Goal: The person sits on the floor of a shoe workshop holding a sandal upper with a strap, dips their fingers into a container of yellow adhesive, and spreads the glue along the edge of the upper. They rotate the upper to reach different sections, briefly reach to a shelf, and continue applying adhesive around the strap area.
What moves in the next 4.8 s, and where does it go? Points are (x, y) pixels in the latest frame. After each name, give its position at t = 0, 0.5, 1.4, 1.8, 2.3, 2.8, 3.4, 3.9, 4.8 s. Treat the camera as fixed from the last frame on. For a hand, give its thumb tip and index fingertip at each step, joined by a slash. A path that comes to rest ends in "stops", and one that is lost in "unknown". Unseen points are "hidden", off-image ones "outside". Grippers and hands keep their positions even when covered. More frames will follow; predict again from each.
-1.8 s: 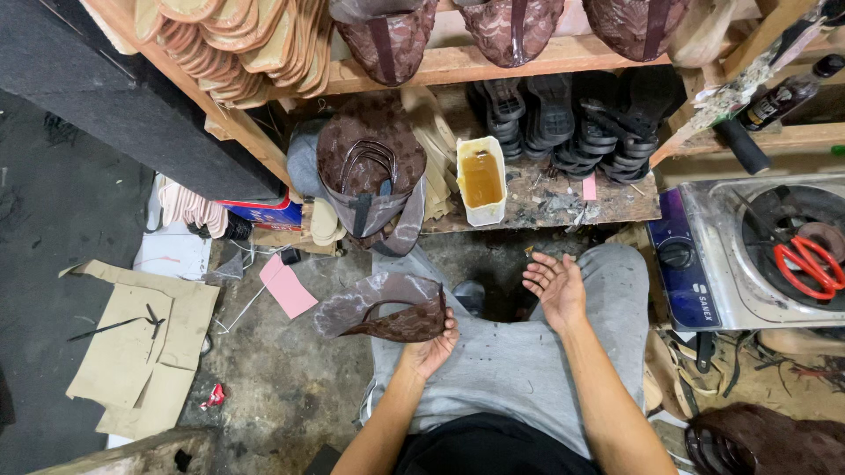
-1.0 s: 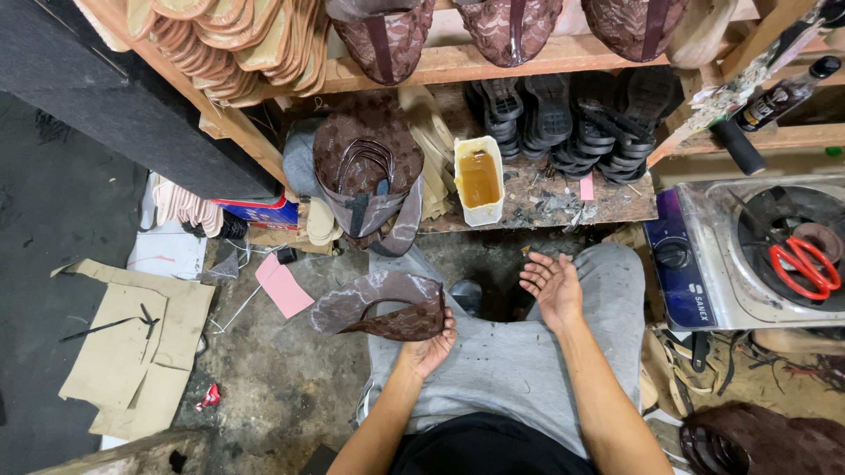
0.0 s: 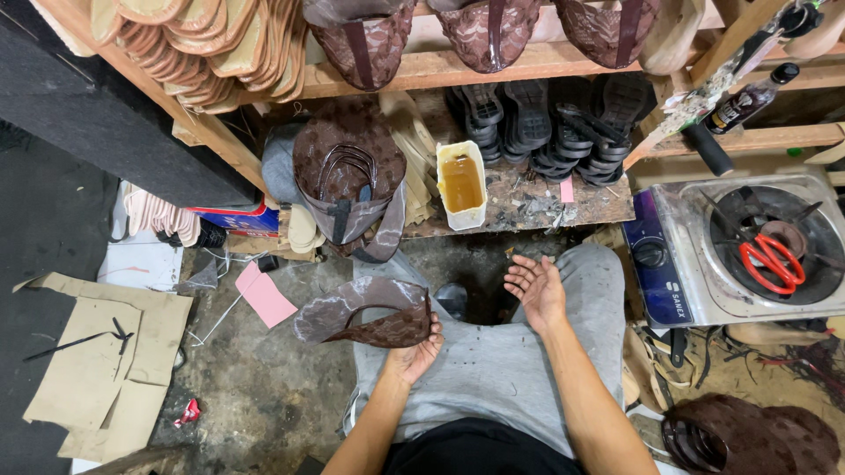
brown patterned shoe upper: (366, 314) (363, 314) (346, 210) (371, 250) (439, 247) (441, 262) (404, 228) (407, 355) (444, 312)
left hand: (422, 319)/(428, 305) (422, 320)/(428, 307) (453, 262)/(458, 257) (461, 242)/(473, 236) (460, 233)/(456, 252) (444, 222)/(446, 226) (427, 259)/(415, 228) (429, 236)/(434, 221) (436, 242)/(427, 207)
right hand: (546, 254)/(515, 256) (545, 255)/(514, 257) (596, 212)/(544, 210) (619, 257)/(538, 219) (582, 287)/(517, 226) (547, 294)/(509, 232) (449, 216)/(453, 187) (534, 218)/(498, 211) (554, 281)/(481, 261)

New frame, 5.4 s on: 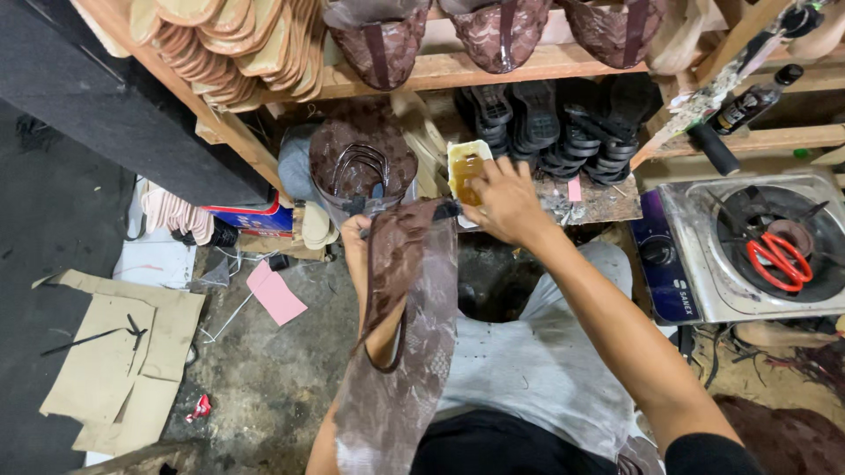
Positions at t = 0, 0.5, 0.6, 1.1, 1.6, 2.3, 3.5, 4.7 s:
brown patterned shoe upper: (409, 317) (440, 279) (449, 279) (466, 275) (466, 259) (447, 273) (442, 276) (471, 303)
left hand: (415, 239)/(401, 208) (432, 246)/(407, 194) (451, 245)/(420, 189) (473, 247)/(437, 177) (442, 238)/(435, 189) (481, 260)/(465, 206) (444, 245)/(441, 222) (475, 261)/(490, 245)
right hand: (462, 211)/(472, 184) (511, 188)/(499, 204) (561, 218)/(505, 209) (597, 274)/(520, 245) (513, 287)/(530, 225) (526, 271)/(505, 242) (482, 267)/(511, 189) (593, 240)/(500, 235)

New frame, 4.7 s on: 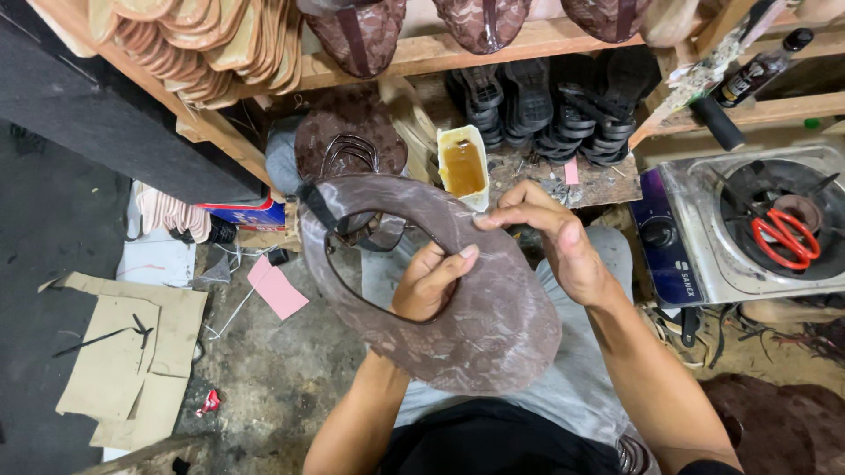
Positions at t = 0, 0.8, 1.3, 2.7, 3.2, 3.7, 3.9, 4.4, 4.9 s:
brown patterned shoe upper: (462, 297) (462, 294) (421, 289) (424, 295) (420, 288) (401, 303) (394, 305) (441, 309) (432, 300)
left hand: (465, 253)/(480, 237) (466, 252)/(481, 240) (414, 220)/(425, 225) (436, 256)/(448, 242) (423, 250)/(435, 229) (410, 269)/(418, 249) (397, 270)/(406, 249) (455, 270)/(467, 248) (437, 259)/(445, 232)
right hand: (580, 231)/(488, 227) (604, 253)/(506, 235) (547, 262)/(514, 232) (551, 241)/(497, 225) (538, 239)/(488, 220) (432, 202)/(454, 168) (445, 198)/(471, 191) (614, 221)/(500, 221) (619, 246)/(510, 242)

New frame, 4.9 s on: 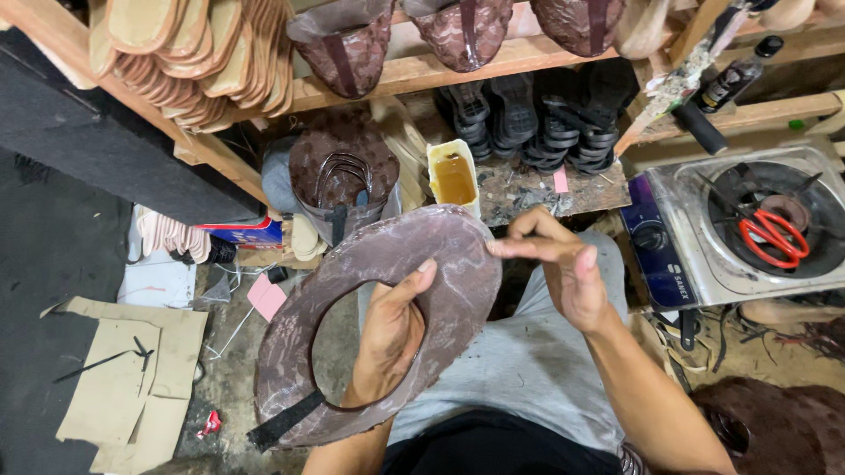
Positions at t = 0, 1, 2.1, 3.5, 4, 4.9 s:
brown patterned shoe upper: (422, 310) (405, 272) (374, 285) (407, 280) (429, 278) (424, 261)
left hand: (427, 269)/(434, 243) (433, 266)/(437, 243) (413, 284)/(418, 252) (470, 267)/(466, 251) (473, 263)/(475, 252) (475, 259)/(483, 275)
right hand: (599, 250)/(497, 250) (528, 260)/(494, 229) (454, 207)/(458, 182) (596, 288)/(504, 265) (498, 283)/(525, 190) (563, 294)/(514, 255)

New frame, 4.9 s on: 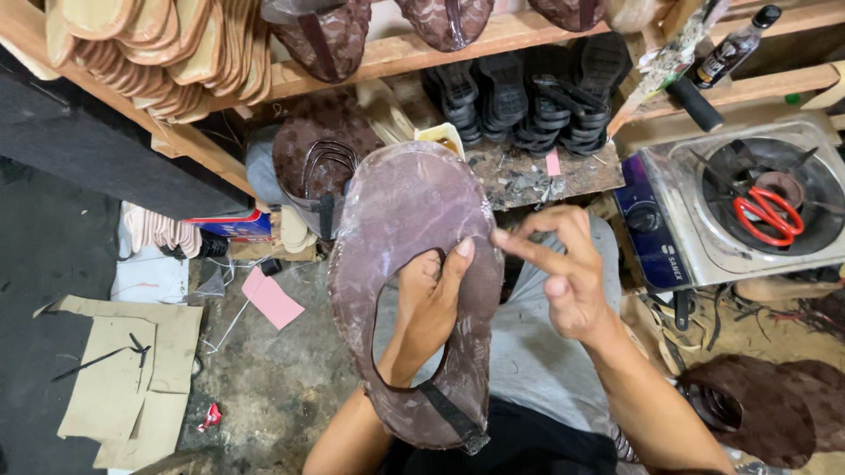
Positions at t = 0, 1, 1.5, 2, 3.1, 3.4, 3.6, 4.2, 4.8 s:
brown patterned shoe upper: (412, 251) (352, 251) (407, 221) (416, 230) (397, 223) (412, 237) (384, 212) (713, 176) outside
left hand: (464, 247)/(473, 263) (415, 274)/(415, 250) (448, 250)/(445, 239) (451, 241)/(450, 226) (467, 263)/(465, 224) (481, 297)/(491, 250) (457, 246)/(450, 207) (567, 223)/(565, 168) (442, 301)/(443, 270)
right hand: (553, 281)/(504, 242) (418, 209)/(447, 186) (546, 252)/(481, 218) (543, 297)/(487, 254) (556, 294)/(497, 238) (571, 241)/(513, 199) (590, 241)/(584, 156) (698, 278)/outside outside

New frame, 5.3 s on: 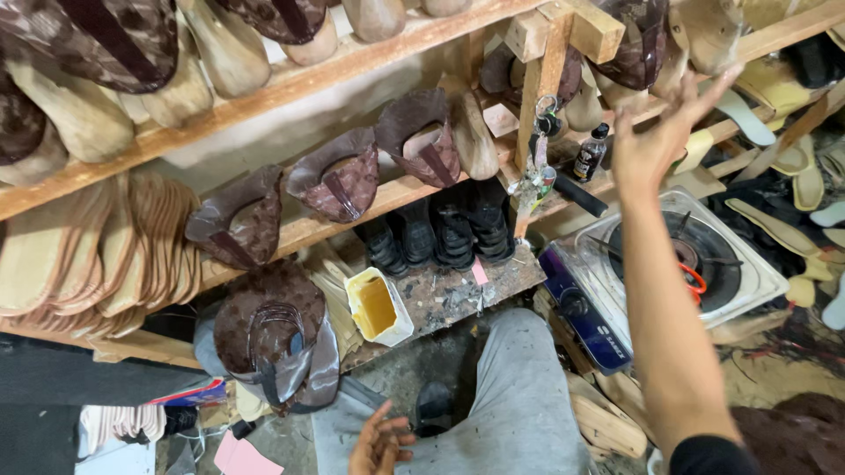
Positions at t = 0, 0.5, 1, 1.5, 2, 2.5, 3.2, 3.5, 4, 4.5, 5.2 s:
brown patterned shoe upper: (321, 372) (321, 372) (321, 372) (321, 372) (321, 372) (311, 341) (283, 344) (322, 364) (388, 400) (407, 440) (414, 404)
stack of brown shoe uppers: (269, 327) (269, 327) (250, 339) (267, 324) (265, 321) (253, 323) (213, 324) (217, 319) (215, 332) stops
left hand: (394, 437)/(389, 401) (307, 390)/(302, 362) (272, 366)/(265, 348) (303, 338)/(302, 339) (304, 320)/(290, 323) (299, 361)/(286, 335) (254, 348)/(246, 330) (274, 336)/(262, 307) (283, 431)/(304, 401) (416, 418)/(427, 401) (324, 416)/(330, 379)
right hand: (623, 114)/(737, 70) (450, 377)/(485, 329) (416, 418)/(423, 362) (416, 419)/(424, 363) (425, 414)/(437, 360) (339, 398)/(307, 359) (347, 356)/(353, 305) (421, 361)/(496, 309) (458, 397)/(546, 309) outside/(475, 392) (499, 364)/(582, 316)

